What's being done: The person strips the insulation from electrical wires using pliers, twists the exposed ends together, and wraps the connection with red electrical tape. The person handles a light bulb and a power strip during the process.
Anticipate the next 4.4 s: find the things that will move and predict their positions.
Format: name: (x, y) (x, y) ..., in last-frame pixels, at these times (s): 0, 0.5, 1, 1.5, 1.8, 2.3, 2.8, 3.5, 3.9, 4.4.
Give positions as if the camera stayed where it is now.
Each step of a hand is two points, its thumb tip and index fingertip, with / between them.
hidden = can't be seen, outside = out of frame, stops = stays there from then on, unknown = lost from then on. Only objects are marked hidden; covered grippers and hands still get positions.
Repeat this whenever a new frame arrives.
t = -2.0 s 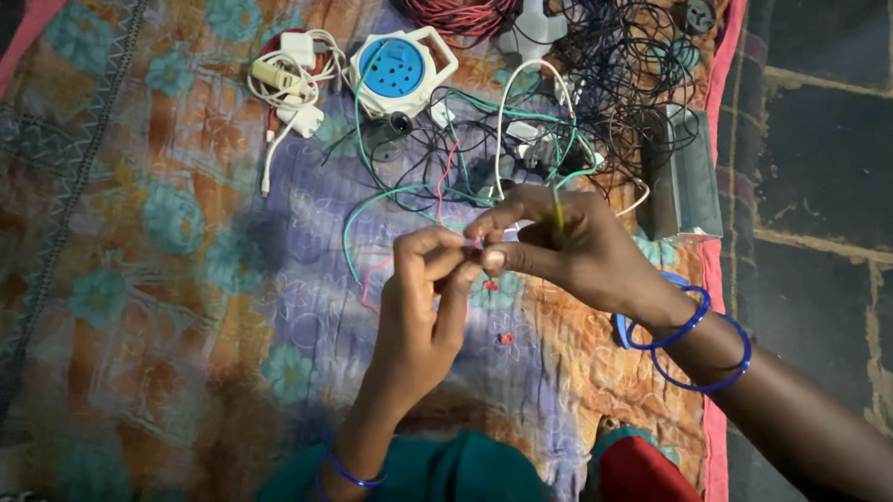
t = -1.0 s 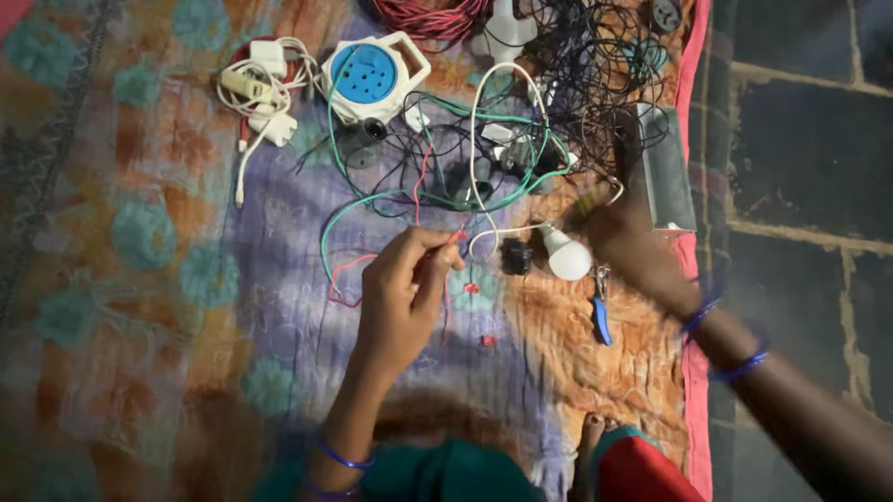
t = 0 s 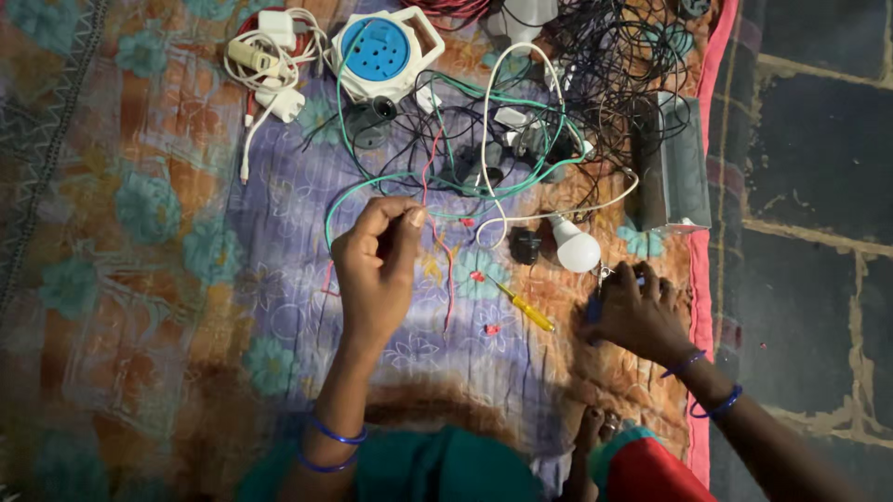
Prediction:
blue-handled pliers: (608, 290) (689, 306) (593, 293) (550, 278) (546, 282) (551, 283) (561, 285) (568, 285) (581, 261) (553, 240)
thin red wire: (424, 209) (426, 204) (430, 208) (434, 219) (436, 222) (437, 221) (438, 221) (438, 221) (407, 256) (385, 261)
left hand: (418, 214)/(420, 216) (417, 210)/(418, 204) (449, 228)/(451, 225) (478, 254)/(487, 240) (478, 255)/(488, 245) (476, 254)/(486, 244) (476, 257)/(486, 248) (488, 260)/(498, 247) (500, 259)/(504, 246) (482, 216)/(489, 211)
right hand: (588, 337)/(603, 289) (690, 282)/(680, 278) (567, 332)/(553, 237) (546, 328)/(537, 228) (547, 328)/(538, 233) (547, 326)/(542, 237) (556, 321)/(539, 250) (544, 312)/(558, 236) (561, 270)/(581, 200) (535, 270)/(547, 184)

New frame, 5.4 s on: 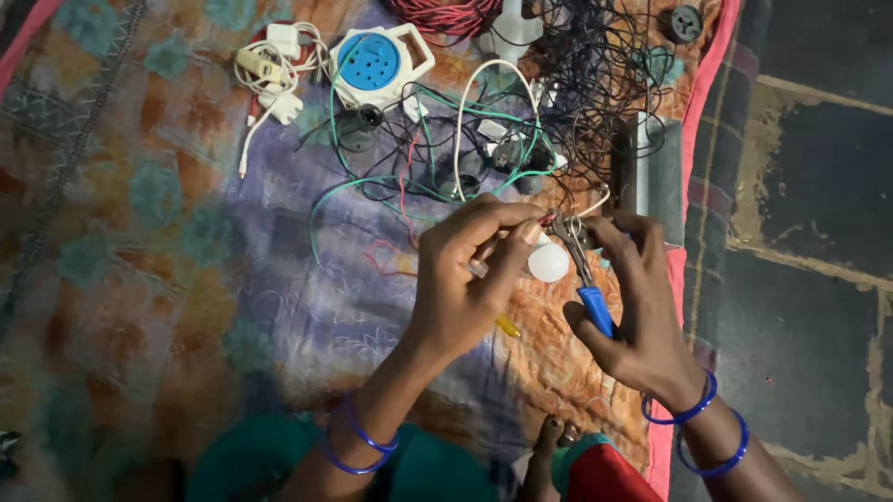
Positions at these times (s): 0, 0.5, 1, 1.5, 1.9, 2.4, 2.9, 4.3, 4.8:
blue-handled pliers: hidden hidden hidden hidden (668, 280) hidden (850, 171) (640, 283) (586, 305)
thin red wire: (409, 237) (410, 232) (412, 232) (423, 217) (422, 212) (414, 217) (415, 221) (415, 277) hidden
left hand: (529, 229)/(539, 218) (542, 231)/(552, 222) (549, 230)/(559, 221) (552, 229)/(566, 217) (549, 223)/(570, 206) (545, 184)/(560, 163) (533, 236)/(541, 229) (444, 174)/(453, 175) unknown
right hand: (572, 308)/(590, 222) (584, 313)/(602, 224) (584, 319)/(605, 231) (601, 310)/(600, 248) (595, 299)/(617, 229) (598, 291)/(576, 215) (885, 223)/(790, 195) (621, 301)/(657, 265) (549, 310)/(564, 282)

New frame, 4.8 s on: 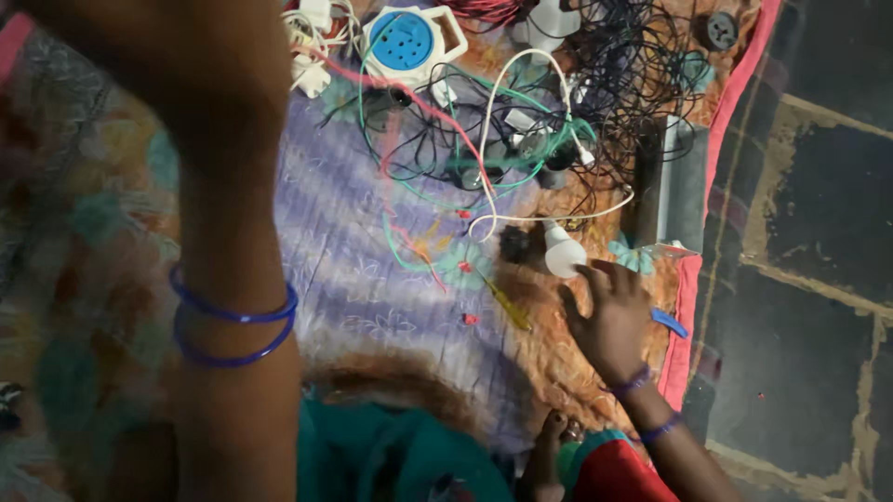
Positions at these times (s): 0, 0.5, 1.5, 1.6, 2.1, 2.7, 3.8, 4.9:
thin red wire: hidden hidden (433, 173) (433, 172) (421, 181) (438, 176) (467, 172) (463, 175)
right hand: (562, 297)/(580, 270) (447, 289)/(464, 278) (548, 252)/(545, 232) (549, 253)/(546, 232) (557, 248)/(552, 236) (633, 223)/(624, 196) (539, 236)/(539, 224) (527, 244)/(523, 210)

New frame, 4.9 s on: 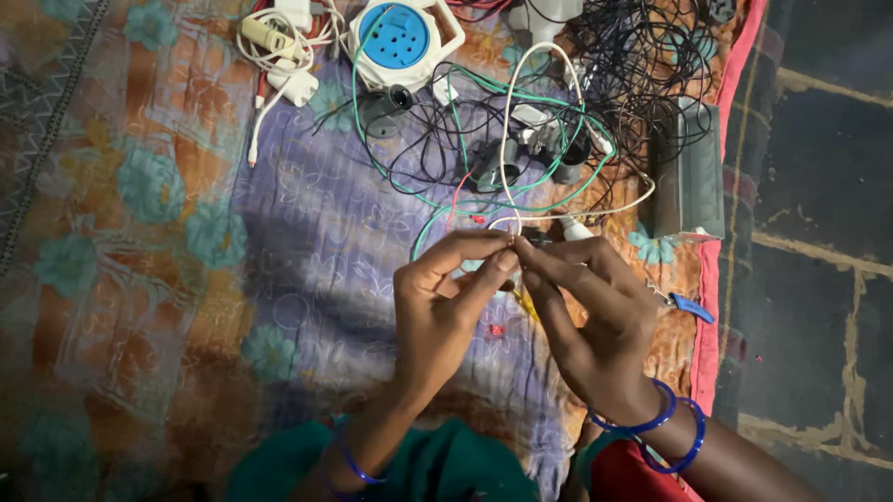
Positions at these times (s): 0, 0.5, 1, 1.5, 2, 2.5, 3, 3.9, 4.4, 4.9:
thin red wire: (455, 204) (433, 214) (448, 210) (440, 199) (432, 174) (476, 167) (548, 255) (420, 167) (456, 209) (454, 194)
left hand: (504, 260)/(511, 247) (520, 278)/(522, 272) (536, 304)/(533, 310) (562, 296)/(560, 289) (598, 341)/(581, 317) (607, 257)/(609, 249) (609, 279)/(609, 280) (633, 311)/(628, 280) (643, 280)/(632, 280) (637, 304)/(641, 293)
right hand: (532, 275)/(527, 241) (560, 272)/(540, 253) (576, 300)/(554, 285) (599, 293)/(593, 276) (613, 303)/(592, 304) (623, 290)/(683, 233) (649, 280)/(658, 274) (659, 271)/(614, 277) (675, 284)/(670, 265) (654, 292)/(672, 282)

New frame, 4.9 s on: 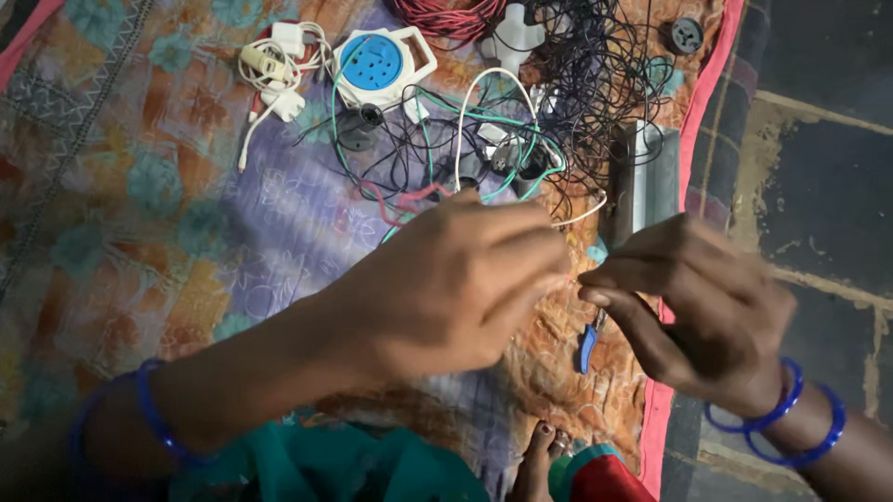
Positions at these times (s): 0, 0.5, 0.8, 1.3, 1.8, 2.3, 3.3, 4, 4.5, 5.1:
thin red wire: (402, 198) (381, 177) (397, 195) (396, 188) (403, 173) (401, 170) (394, 229) (380, 198) (387, 194) (377, 212)
left hand: (546, 287)/(549, 278) (550, 299)/(552, 282) (558, 279)/(558, 269) (549, 283)/(554, 277) (554, 342)/(527, 324) (541, 328)/(516, 324) (559, 286)/(551, 286) (544, 284)/(550, 274) (536, 279)/(557, 262) (548, 276)/(543, 269)
right hand: (586, 288)/(601, 279) (620, 268)/(608, 317) (572, 288)/(604, 268) (593, 275)/(592, 266) (591, 302)/(571, 302) (596, 305)/(595, 330) (589, 293)/(597, 284) (568, 291)/(602, 261) (617, 262)/(624, 256) (578, 293)/(591, 288)

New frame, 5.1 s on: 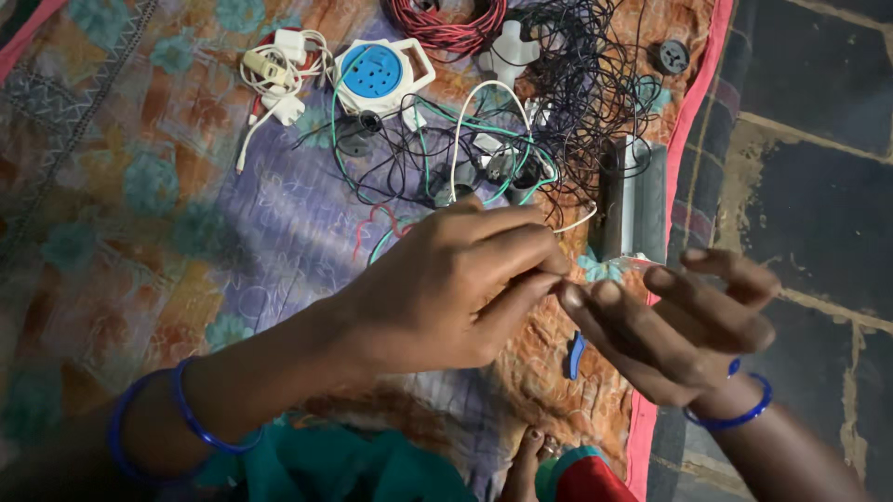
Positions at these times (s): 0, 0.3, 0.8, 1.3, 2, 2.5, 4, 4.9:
thin red wire: (382, 216) (385, 216) (398, 150) (437, 203) (565, 273) (386, 175) (393, 139) (542, 202)
left hand: (548, 284)/(544, 277) (548, 285)/(547, 280) (559, 317)/(533, 312) (558, 263)/(553, 258) (553, 273)/(553, 265) (547, 300)/(518, 292) (515, 243)/(493, 252) (519, 214)/(527, 192)
right hand: (573, 302)/(588, 297) (572, 295)/(587, 290) (592, 294)/(571, 319) (648, 288)/(662, 246) (591, 295)/(605, 281) (601, 280)/(599, 332) (628, 290)/(619, 325) (563, 231)/(564, 195)

